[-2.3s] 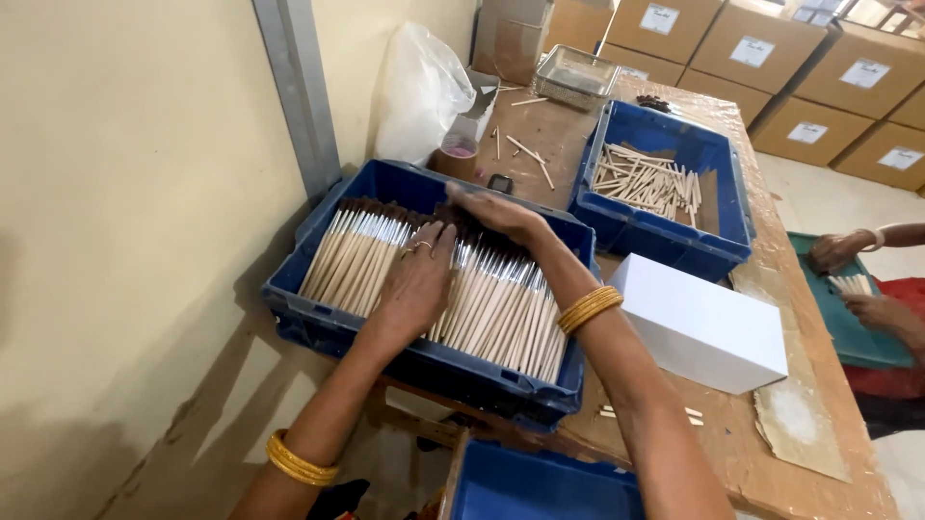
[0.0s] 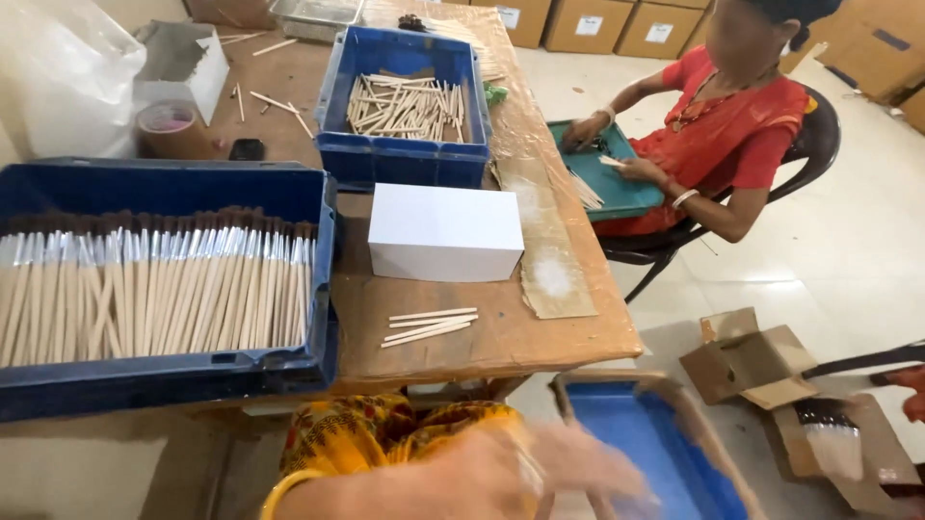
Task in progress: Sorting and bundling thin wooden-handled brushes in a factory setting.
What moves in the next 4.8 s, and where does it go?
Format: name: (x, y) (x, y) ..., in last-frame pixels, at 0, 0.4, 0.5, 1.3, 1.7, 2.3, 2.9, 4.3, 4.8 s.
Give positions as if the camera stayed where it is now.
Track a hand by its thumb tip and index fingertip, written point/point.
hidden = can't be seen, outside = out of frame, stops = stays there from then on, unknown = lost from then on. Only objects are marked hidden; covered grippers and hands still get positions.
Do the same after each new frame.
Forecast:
shallow blue tray with taped rim: hidden (705, 406) (698, 369) (636, 349) (641, 340) (640, 322) (648, 333) outside outside
small bunch of wooden handles: (431, 325) (431, 325) (431, 325) (431, 325) (448, 311) (446, 297) (444, 304) (455, 414) (352, 466)
left hand: outside/(629, 496) (548, 506)/(576, 495) (499, 417)/(521, 390) (439, 352)/(424, 308) (422, 331)/(429, 312) (425, 318)/(432, 298) (423, 321)/(425, 303) (455, 433)/(459, 428) (377, 496)/(372, 475)

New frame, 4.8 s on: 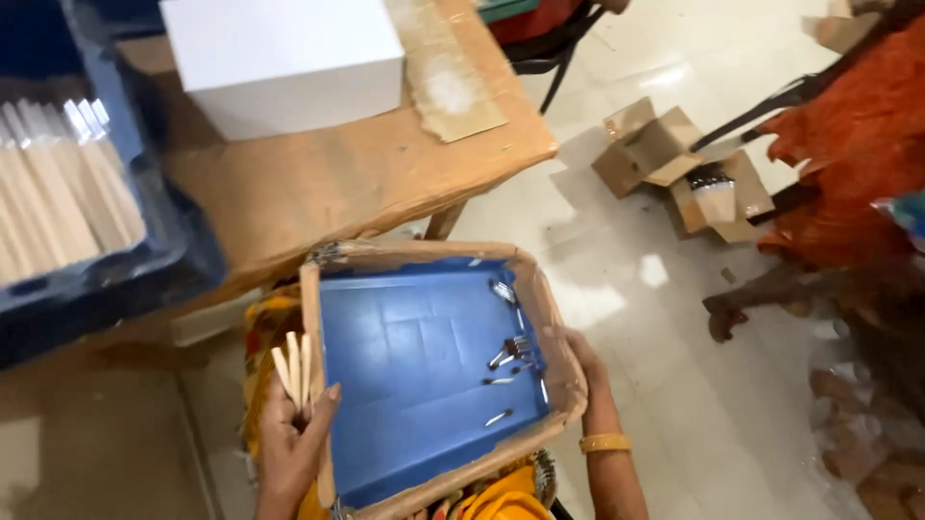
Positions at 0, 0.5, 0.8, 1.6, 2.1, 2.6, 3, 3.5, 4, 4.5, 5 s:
shallow blue tray with taped rim: (434, 376) (359, 395) (363, 384) stops
small bunch of wooden handles: (295, 376) (202, 452) (286, 417) (337, 405) (348, 403) (320, 423) (341, 419) (336, 421) (347, 420) (349, 413) (368, 421)
thin wooden-handled brush: hidden hidden hidden hidden (278, 388) (254, 408) stops
thin wooden-handled brush: hidden hidden hidden hidden hidden hidden (278, 402) (294, 394) (184, 413) stops
thin wooden-handled brush: hidden hidden hidden hidden hidden hidden hidden hidden (361, 402) (371, 373) (282, 373)
left hand: (336, 389)/(322, 372) (228, 454)/(226, 464) (290, 437)/(291, 419) (342, 402)/(355, 391) (366, 407)/(374, 394) (331, 432)/(335, 425) (349, 409)/(365, 393) (347, 430)/(347, 415) (353, 410)/(368, 395) (357, 421)/(357, 407) (366, 400)/(381, 387)
right hand: (548, 330)/(541, 334) (458, 325)/(439, 301) (453, 330)/(435, 319) (396, 329)/(394, 324) (387, 347)/(390, 354) (408, 335)/(403, 324) (385, 350)/(380, 354) (387, 357)/(390, 341) (386, 341)/(383, 347) (421, 316)/(414, 306) (407, 324)/(406, 324)

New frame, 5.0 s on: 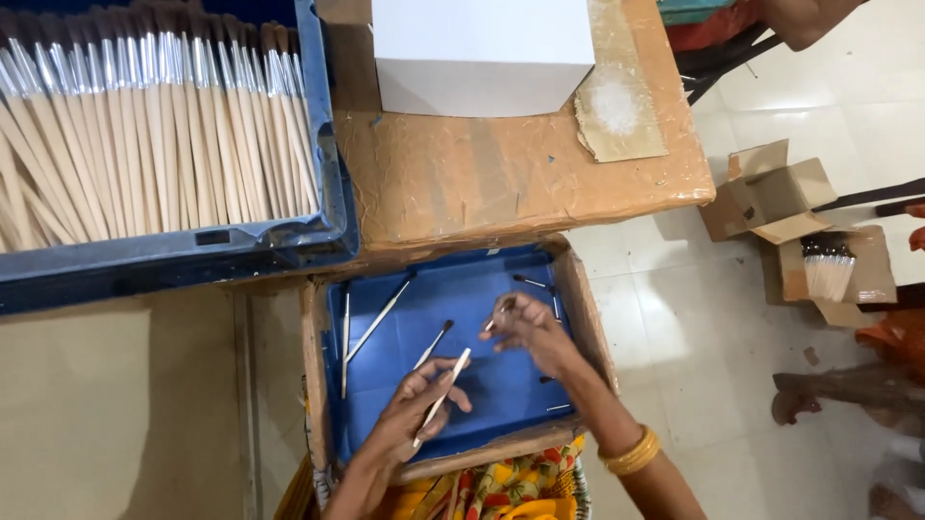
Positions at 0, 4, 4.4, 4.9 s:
large bundle of wooden handles: hidden outside (594, 49) (563, 104)
left hand: (449, 372)/(462, 364) (375, 370)/(351, 376) (398, 313)/(365, 280) (529, 188)/(510, 126)
right hand: (503, 313)/(499, 312) outside (553, 45)/(558, 50) (538, 103)/(553, 85)

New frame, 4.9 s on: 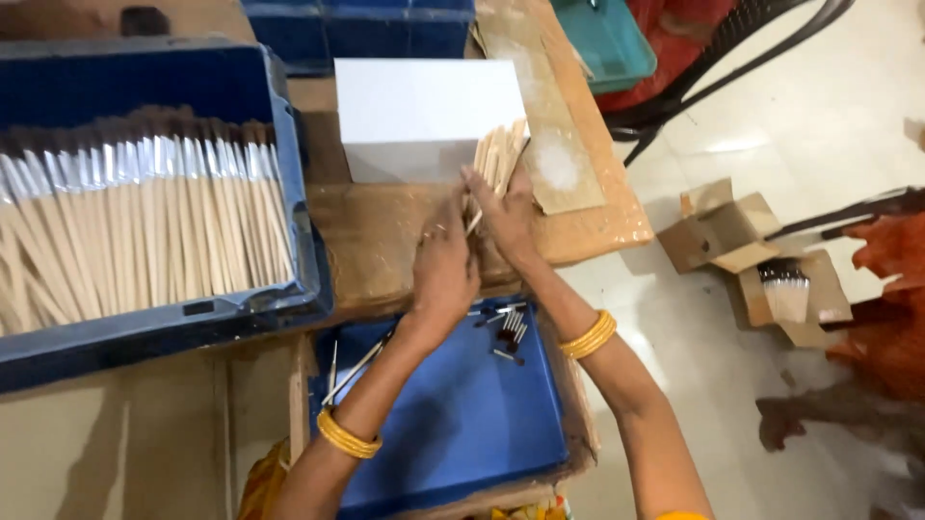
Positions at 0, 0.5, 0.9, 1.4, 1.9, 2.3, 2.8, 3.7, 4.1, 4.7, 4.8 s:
large bundle of wooden handles: (494, 170) (477, 183) (444, 297) (424, 450) (425, 442) (425, 445) (422, 445) (432, 450) (432, 452) (417, 455) (417, 455)
left hand: (473, 244)/(449, 193) (452, 244)/(424, 185) (463, 338)/(450, 295) (440, 440)/(444, 431) (442, 439)/(446, 426) (443, 437)/(449, 428) (441, 439)/(438, 425) (453, 448)/(451, 431) (446, 451)/(449, 442) (433, 439)/(416, 430) (436, 441)/(438, 428)
right hand: (472, 171)/(485, 154) (450, 183)/(447, 173) (446, 329)/(436, 289) (454, 473)/(444, 478) (472, 468)/(447, 461) (477, 402)/(467, 409) (468, 457)/(446, 443) (446, 438)/(444, 424) (447, 434)/(444, 428) (455, 478)/(437, 467) (455, 451)/(448, 433)

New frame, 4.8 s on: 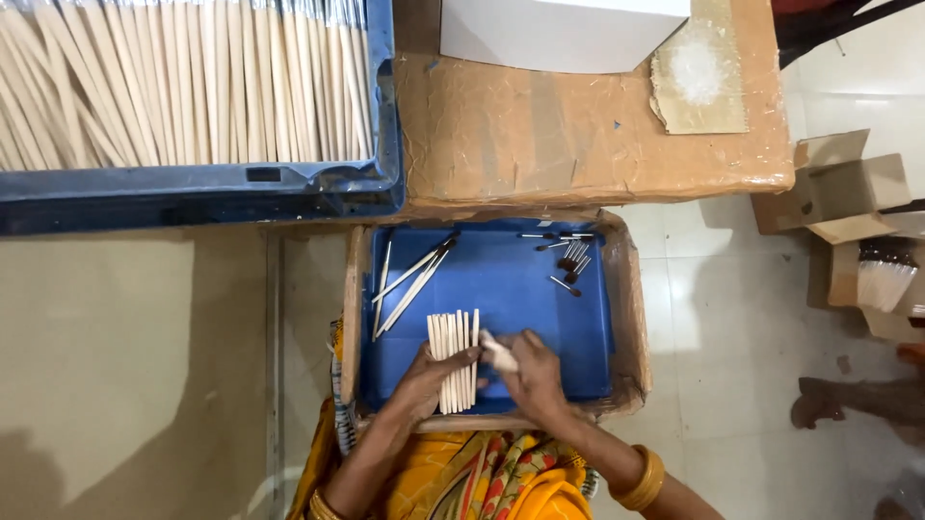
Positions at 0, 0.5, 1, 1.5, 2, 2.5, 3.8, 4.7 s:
large bundle of wooden handles: (454, 361) (454, 367) (467, 364) (459, 361) (460, 371) (471, 376) (483, 357) (482, 371)
left hand: (476, 352)/(477, 341) (468, 368)/(477, 342) (474, 373)/(476, 333) (470, 372)/(476, 329) (473, 361)/(489, 337) (464, 381)/(480, 344) (466, 361)/(486, 321) (466, 366)/(483, 339)
right hand: (492, 366)/(488, 347) (485, 379)/(467, 364) (482, 354)/(475, 345) (500, 350)/(505, 335) (490, 376)/(468, 356) (492, 389)/(476, 376) (491, 359)/(490, 341) (497, 369)/(477, 349)

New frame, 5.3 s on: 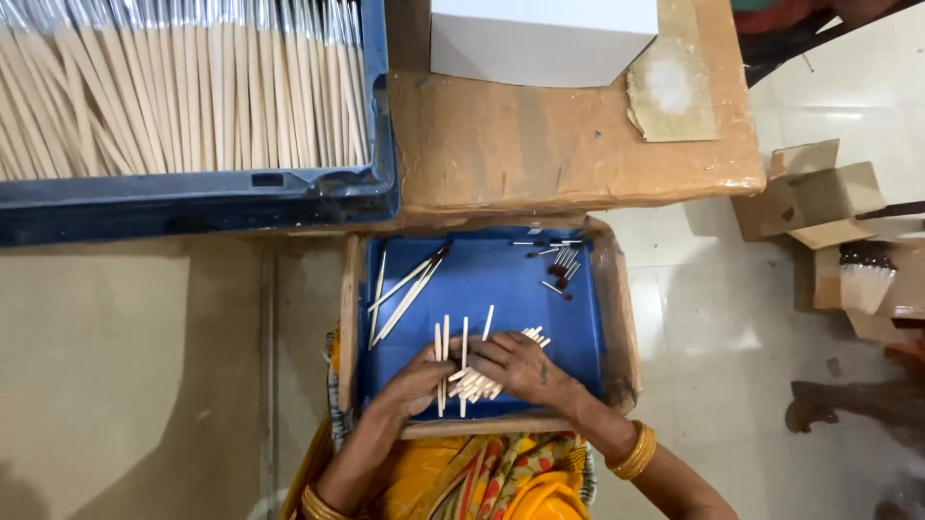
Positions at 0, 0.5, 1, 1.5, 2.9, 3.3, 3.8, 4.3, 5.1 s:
large bundle of wooden handles: (480, 376) (480, 371) (473, 359) (470, 388) (445, 347) (443, 362) (429, 361) (457, 364) (454, 360)
thin wooden-handled brush: hidden hidden hidden hidden (524, 310) (509, 323) (493, 330) (493, 330) hidden
brush head with metal ferrule: hidden hidden hidden hidden hidden hidden (509, 300) (500, 320) hidden
brush head with metal ferrule: hidden hidden hidden hidden hidden hidden hidden (559, 292) (541, 285)
left hand: (458, 371)/(478, 345) (473, 358)/(487, 351) (452, 323)/(481, 330) (492, 379)/(495, 375) (480, 357)/(479, 343) (455, 363)/(452, 352) (456, 352)/(460, 344) (470, 362)/(466, 352) (484, 355)/(489, 346)
right hand: (487, 373)/(465, 356) (480, 379)/(470, 357) (461, 376)/(463, 333) (455, 414)/(452, 419) (513, 311)/(511, 314) (524, 295)/(519, 282) (513, 297)/(508, 294) (495, 318)/(499, 323) (554, 272)/(552, 277)

